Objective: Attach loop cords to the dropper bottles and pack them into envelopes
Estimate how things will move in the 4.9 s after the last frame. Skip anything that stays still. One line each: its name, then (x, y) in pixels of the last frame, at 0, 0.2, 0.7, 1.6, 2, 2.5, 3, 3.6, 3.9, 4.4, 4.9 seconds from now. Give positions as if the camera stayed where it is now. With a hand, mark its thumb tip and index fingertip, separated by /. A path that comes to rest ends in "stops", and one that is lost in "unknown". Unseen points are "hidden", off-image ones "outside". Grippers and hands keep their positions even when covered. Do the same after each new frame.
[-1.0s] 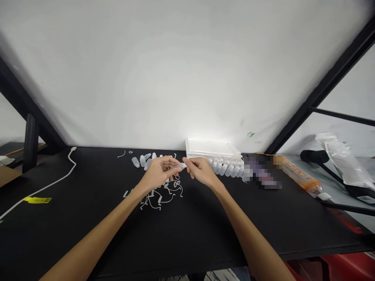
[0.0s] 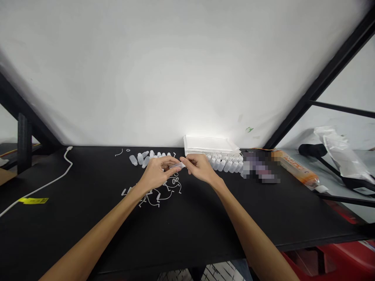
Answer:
small translucent dropper bottle: (177, 165) (176, 165) (181, 173) (179, 166) (180, 166) (179, 166) (179, 165) (179, 165) (179, 164) (178, 164) (180, 161)
thin white loop cord: hidden hidden (187, 159) (183, 156) (183, 154) (182, 154) (182, 153) (181, 153) (180, 152) (179, 154) (183, 150)
left hand: (181, 167)/(181, 164) (181, 167)/(180, 165) (183, 174)/(184, 173) (182, 170)/(181, 144) (183, 170)/(185, 159) (183, 170)/(185, 161) (184, 169)/(185, 161) (183, 169)/(185, 161) (182, 168)/(178, 161) (180, 169)/(176, 161) (180, 168)/(177, 147)
right hand: (181, 158)/(189, 169) (181, 160)/(185, 168) (186, 155)/(183, 156) (192, 153)/(192, 155) (187, 153)/(187, 155) (187, 154)/(187, 155) (187, 154)/(187, 155) (185, 154)/(185, 156) (185, 154)/(184, 157) (182, 156)/(180, 160) (189, 152)/(189, 155)

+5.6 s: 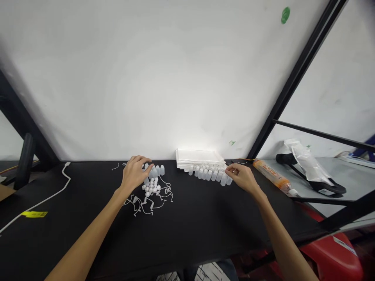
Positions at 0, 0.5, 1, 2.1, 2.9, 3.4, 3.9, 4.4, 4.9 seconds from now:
small translucent dropper bottle: (229, 179) (229, 180) (221, 179) stops
small translucent dropper bottle: hidden (149, 171) (149, 164) (164, 175) (165, 177) (166, 175) (166, 171) (167, 173) (169, 173)
left hand: (152, 164)/(152, 163) (157, 170)/(154, 169) (156, 160)/(155, 161) (167, 171)/(173, 167) (168, 173)/(171, 165) (172, 174)/(172, 163) (172, 171)/(164, 164) (171, 170)/(171, 173) (172, 175)/(174, 171)
right hand: (227, 171)/(226, 172) (228, 173)/(226, 174) (215, 158)/(214, 162) (173, 172)/(173, 174) (170, 176)/(165, 176) (173, 176)/(168, 173) (173, 171)/(169, 171) (172, 174)/(170, 173) (173, 174)/(173, 172)

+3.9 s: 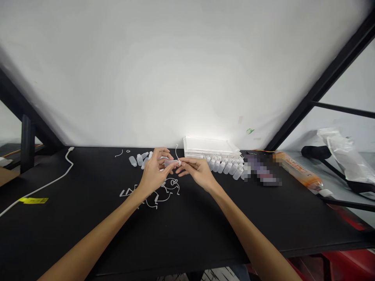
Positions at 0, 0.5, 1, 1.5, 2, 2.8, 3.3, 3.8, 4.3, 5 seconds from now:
small translucent dropper bottle: (172, 162) (173, 164) (175, 164) (174, 164) (175, 164) (175, 167) (174, 168) (151, 148) (159, 154) (169, 161)
thin white loop cord: (176, 152) (177, 153) (182, 159) (180, 165) (176, 175) (178, 176) (178, 176) (164, 147) (170, 158) (175, 172)
small white bottle cap: hidden hidden hidden hidden hidden hidden hidden hidden (170, 166) (176, 159)
left hand: (178, 162)/(169, 153) (177, 162)/(178, 164) (178, 166)/(181, 162) (178, 168)/(184, 164) (178, 168)/(183, 162) (176, 168)/(187, 166) (176, 169)/(185, 166) (158, 145)/(160, 143) (164, 151)/(166, 151) (174, 161)/(174, 158)
right hand: (180, 163)/(175, 161) (178, 166)/(177, 164) (180, 166)/(180, 164) (182, 164)/(183, 165) (181, 166)/(178, 162) (182, 167)/(182, 167) (180, 167)/(182, 167) (176, 166)/(173, 164) (173, 163)/(170, 164) (177, 161)/(178, 158)

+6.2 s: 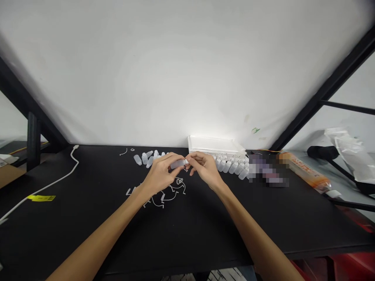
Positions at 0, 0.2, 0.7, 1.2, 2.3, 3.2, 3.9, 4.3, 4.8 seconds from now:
small translucent dropper bottle: (178, 164) (178, 163) (177, 162) (177, 163) (167, 157) (175, 161) (175, 164) (175, 166) (177, 167)
thin white loop cord: (186, 169) (185, 168) (185, 165) (185, 171) (180, 159) (184, 161) (184, 164) (183, 167) (184, 169)
small white bottle cap: (186, 162) (186, 163) (184, 160) (183, 162) (171, 150) (179, 160) (179, 163) (179, 165) (181, 166)
left hand: (182, 165)/(186, 161) (182, 164)/(186, 160) (181, 163)/(184, 159) (183, 164)/(182, 162) (177, 155)/(169, 153) (180, 161)/(182, 159) (180, 164)/(182, 162) (180, 165)/(182, 164) (180, 167)/(183, 165)
right hand: (186, 157)/(186, 161) (185, 157)/(187, 167) (186, 158)/(186, 163) (184, 160)/(183, 166) (184, 160)/(184, 159) (186, 160)/(185, 160) (187, 163)/(184, 166) (184, 165)/(183, 168) (184, 166)/(183, 169)

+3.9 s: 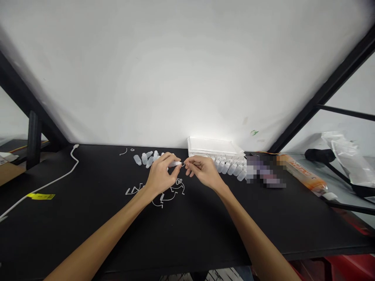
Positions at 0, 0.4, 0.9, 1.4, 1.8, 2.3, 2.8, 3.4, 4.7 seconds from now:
small translucent dropper bottle: (175, 164) (175, 166) (176, 167) (184, 159) (220, 164) (206, 166) stops
small translucent dropper bottle: hidden hidden hidden hidden hidden hidden (152, 157) (153, 153) (173, 165)
thin white loop cord: (183, 165) (182, 168) (183, 170) (192, 161) hidden hidden hidden hidden hidden
thin white loop cord: hidden hidden hidden (179, 181) (179, 181) (179, 181) (179, 181) (178, 180) (179, 172)
small white bottle cap: (179, 163) (179, 165) (180, 166) (190, 156) hidden hidden hidden hidden hidden
left hand: (179, 164)/(181, 163) (179, 166)/(181, 164) (180, 167)/(182, 165) (186, 162)/(188, 155) (165, 153)/(165, 152) (165, 158)/(166, 157) (161, 157)/(158, 154) (161, 153)/(161, 153) (175, 160)/(179, 151)
right hand: (186, 164)/(183, 166) (183, 165)/(182, 168) (184, 166)/(182, 169) (196, 152)/(194, 155) (220, 155)/(221, 159) (209, 158)/(208, 161) (210, 153)/(208, 156) (183, 179)/(178, 180) (181, 164)/(179, 164)

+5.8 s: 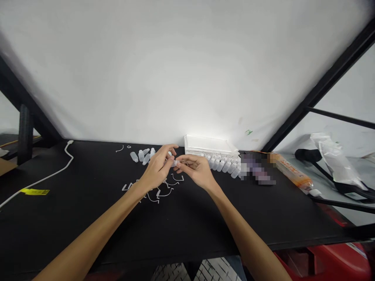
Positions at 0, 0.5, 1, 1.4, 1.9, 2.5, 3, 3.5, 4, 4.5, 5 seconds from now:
small translucent dropper bottle: (172, 162) (175, 159) (175, 159) (175, 160) (175, 162) (176, 158) (176, 161) (173, 154) (160, 145) (165, 152) (172, 159)
thin white loop cord: (175, 169) (180, 162) (180, 163) (182, 168) hidden hidden hidden (185, 155) hidden hidden hidden
small white bottle cap: hidden hidden hidden hidden hidden hidden hidden hidden hidden (170, 165) (179, 156)
left hand: (172, 156)/(178, 149) (178, 159)/(182, 157) (179, 161)/(183, 159) (178, 161)/(184, 157) (176, 163)/(188, 160) (178, 160)/(183, 156) (177, 161)/(184, 158) (177, 156)/(177, 152) (165, 144)/(166, 141) (169, 147)/(169, 152) (177, 154)/(172, 163)
right hand: (177, 164)/(175, 161) (181, 161)/(177, 159) (179, 161)/(178, 159) (181, 159)/(181, 159) (184, 161)/(182, 159) (181, 160)/(178, 156) (182, 160)/(181, 159) (192, 148)/(185, 149) (164, 170)/(161, 167) (175, 161)/(172, 163) (185, 152)/(183, 154)

